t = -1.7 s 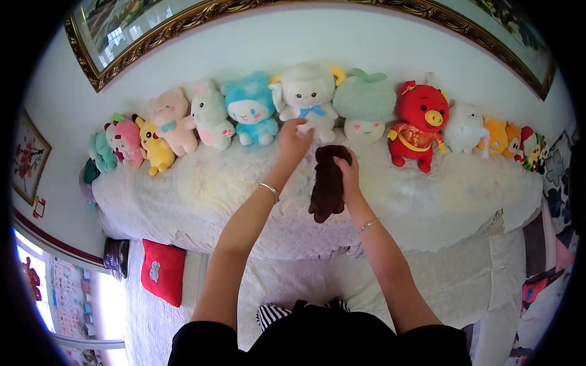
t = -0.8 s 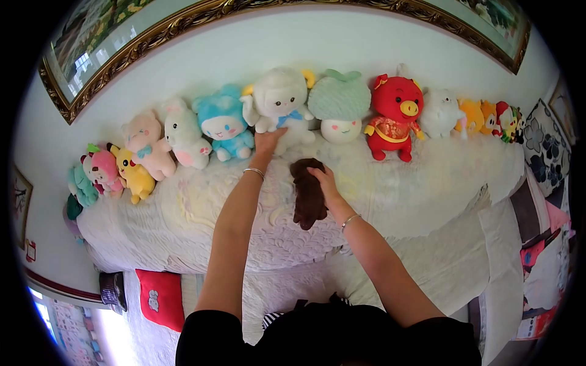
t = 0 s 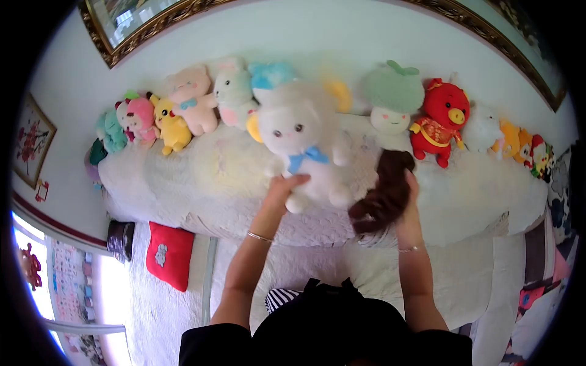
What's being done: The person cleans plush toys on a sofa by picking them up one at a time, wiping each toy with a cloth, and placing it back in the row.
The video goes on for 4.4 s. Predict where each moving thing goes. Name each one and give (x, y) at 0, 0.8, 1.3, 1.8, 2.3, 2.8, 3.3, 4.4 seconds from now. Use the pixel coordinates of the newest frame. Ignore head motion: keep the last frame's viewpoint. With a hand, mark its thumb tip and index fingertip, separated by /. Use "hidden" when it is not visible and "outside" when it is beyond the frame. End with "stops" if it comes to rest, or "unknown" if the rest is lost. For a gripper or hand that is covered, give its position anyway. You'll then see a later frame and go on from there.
brown cloth: (386, 194) (369, 228) (375, 186) (368, 193) (362, 215) (350, 226) (346, 233) (345, 248)
white plush sheep with yellow horns: (302, 143) (311, 223) (313, 234) (298, 227) (296, 219) (292, 200) (284, 192) (302, 176)
left hand: (305, 179)/(305, 166) (303, 236)/(326, 229) (317, 241)/(333, 247) (311, 236)/(332, 242) (312, 230)/(328, 231) (316, 213)/(324, 206) (301, 197)/(308, 187) (302, 193)/(310, 182)
right hand: (396, 172)/(383, 163) (375, 219)/(361, 201) (364, 169)/(366, 149) (359, 163)/(361, 152) (357, 185)/(353, 173) (350, 225)/(347, 204) (346, 240)/(340, 218) (347, 244)/(348, 229)

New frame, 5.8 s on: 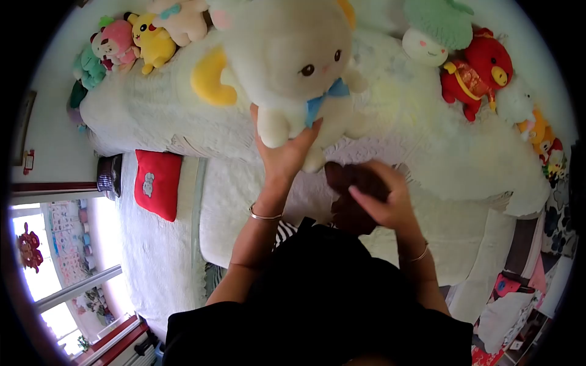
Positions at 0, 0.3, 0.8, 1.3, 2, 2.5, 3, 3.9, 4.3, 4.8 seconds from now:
brown cloth: (353, 192) (357, 187) (393, 166) (445, 137) (395, 151) (363, 169) (397, 137) (463, 96) (453, 115) (429, 130)
white plush sheep with yellow horns: (293, 78) (311, 84) (326, 78) (368, 71) (373, 46) (394, 47) (386, 41) (356, 81) (338, 81) (347, 69)
left hand: (320, 120)/(274, 91) (321, 127)/(277, 94) (331, 124)/(306, 94) (353, 113)/(338, 71) (372, 96)/(345, 59) (357, 88)/(353, 59) (363, 93)/(343, 47) (313, 103)/(304, 67) (321, 122)/(301, 73) (345, 115)/(331, 85)
right hand: (354, 188)/(356, 168) (355, 182)/(355, 161) (395, 145)/(395, 124) (447, 117)/(447, 95) (400, 95)/(408, 71) (370, 128)/(380, 93) (409, 100)/(416, 75) (459, 42)/(460, 28) (447, 62)/(439, 41) (436, 123)/(457, 77)

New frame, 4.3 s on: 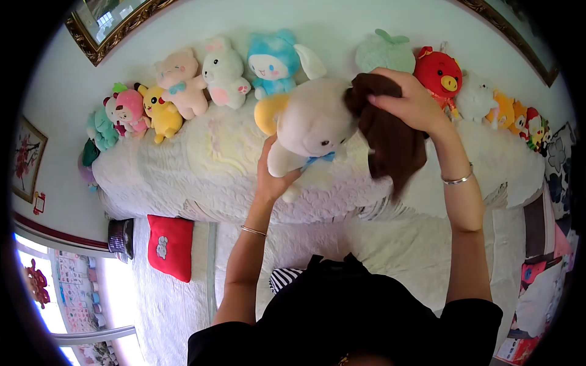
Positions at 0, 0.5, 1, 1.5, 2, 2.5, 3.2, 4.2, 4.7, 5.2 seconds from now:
brown cloth: (389, 133) (364, 147) (356, 144) (343, 154) (390, 113) (369, 148) (349, 165) (351, 129) (341, 127) (340, 127)
white plush sheep with yellow horns: (311, 135) (314, 125) (312, 124) (302, 127) (308, 143) (297, 133) (300, 121) (332, 59) stops
left hand: (305, 168)/(285, 135) (319, 158)/(306, 139) (316, 156)/(304, 139) (309, 160)/(298, 142) (301, 176)/(292, 156) (285, 167)/(297, 146) (315, 156)/(290, 137) (333, 86)/(326, 72) (327, 82)/(320, 72) (329, 79)/(320, 73)
right hand: (372, 98)/(366, 85) (370, 142)/(370, 106) (358, 144)/(347, 112) (339, 149)/(330, 116) (386, 93)/(384, 75) (372, 134)/(364, 115) (344, 138)/(341, 125) (348, 109)/(355, 80) (336, 107)/(349, 79) (336, 107)/(350, 80)

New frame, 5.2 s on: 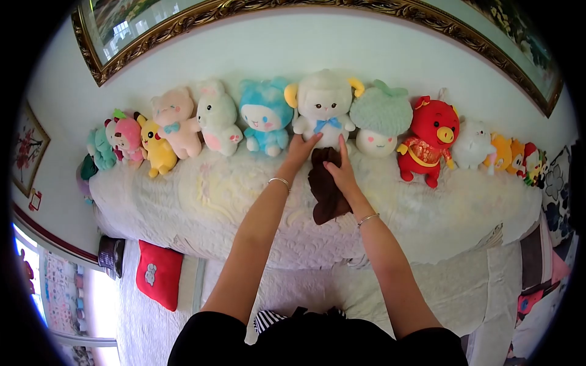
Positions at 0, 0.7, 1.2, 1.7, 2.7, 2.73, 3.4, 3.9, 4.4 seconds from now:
brown cloth: (328, 185) (298, 199) (279, 181) (295, 226) (283, 235) (277, 254) (273, 259) (312, 230) (290, 250)
blue plush with long white ears: (266, 115) (266, 115) (249, 123) (219, 188) (199, 294) (199, 292) (216, 267) (224, 287) (213, 286)
left hand: (320, 134)/(313, 125) (255, 151)/(250, 146) (255, 146)/(251, 140) (237, 194)/(240, 176) (246, 278)/(233, 257) (247, 277)/(234, 258) (247, 269)/(232, 254) (250, 294)/(242, 268) (233, 299)/(234, 276)
right hand: (326, 164)/(342, 135) (292, 176)/(303, 145) (276, 155)/(284, 138) (285, 206)/(283, 180) (255, 220)/(257, 217) (245, 243)/(244, 234) (253, 246)/(255, 226) (287, 213)/(293, 200) (278, 228)/(279, 213)

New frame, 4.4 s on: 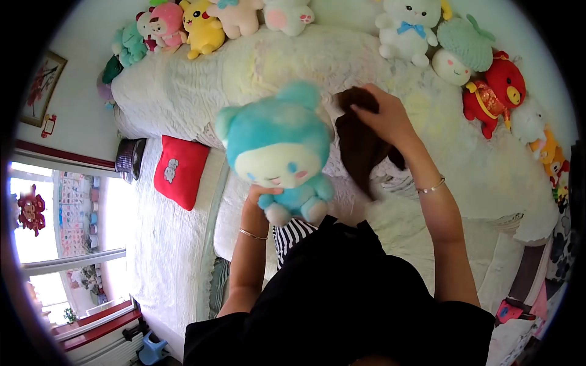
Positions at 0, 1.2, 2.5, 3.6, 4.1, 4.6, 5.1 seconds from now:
brown cloth: (363, 137) (313, 160) (342, 164) (374, 159) (398, 136) (397, 126) (401, 138)
blue plush with long white ears: (278, 156) (264, 115) (254, 116) (337, 96) (324, 115) (329, 138) (303, 150)
left hand: (277, 190)/(282, 163) (287, 143)/(278, 129) (272, 131)/(273, 113) (314, 138)/(331, 109) (324, 134)/(333, 117) (331, 177)/(329, 132) (279, 138)/(290, 122)
right hand: (356, 109)/(359, 93) (312, 160)/(308, 140) (345, 143)/(345, 122) (367, 156)/(365, 126) (391, 133)/(389, 113) (388, 77)/(395, 58) (381, 98)/(376, 80)

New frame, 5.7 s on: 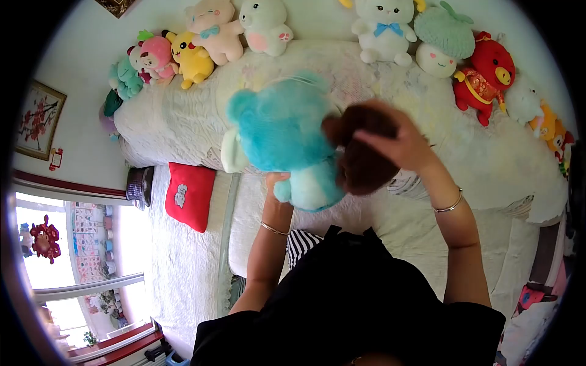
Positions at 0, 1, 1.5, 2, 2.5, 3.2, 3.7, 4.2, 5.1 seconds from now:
brown cloth: (364, 151) (363, 164) (362, 145) (347, 102) (332, 94) (336, 78) (334, 79) (333, 82) (327, 82)
blue plush with long white ears: (287, 137) (262, 120) (312, 84) (308, 36) (298, 28) (320, 13) (313, 16) (315, 16) (329, 22)
left hand: (286, 169)/(296, 138) (290, 147)/(276, 133) (314, 115)/(268, 88) (318, 72)/(283, 53) (316, 57)/(294, 43) (325, 45)/(308, 28) (320, 44)/(295, 31) (314, 43)/(295, 35) (256, 49)/(250, 46)
right hand: (359, 137)/(353, 117) (354, 162)/(352, 120) (346, 120)/(343, 84) (334, 78)/(334, 58) (328, 67)/(328, 50) (336, 51)/(338, 43) (330, 52)/(330, 46) (333, 55)/(344, 45) (332, 59)/(338, 55)

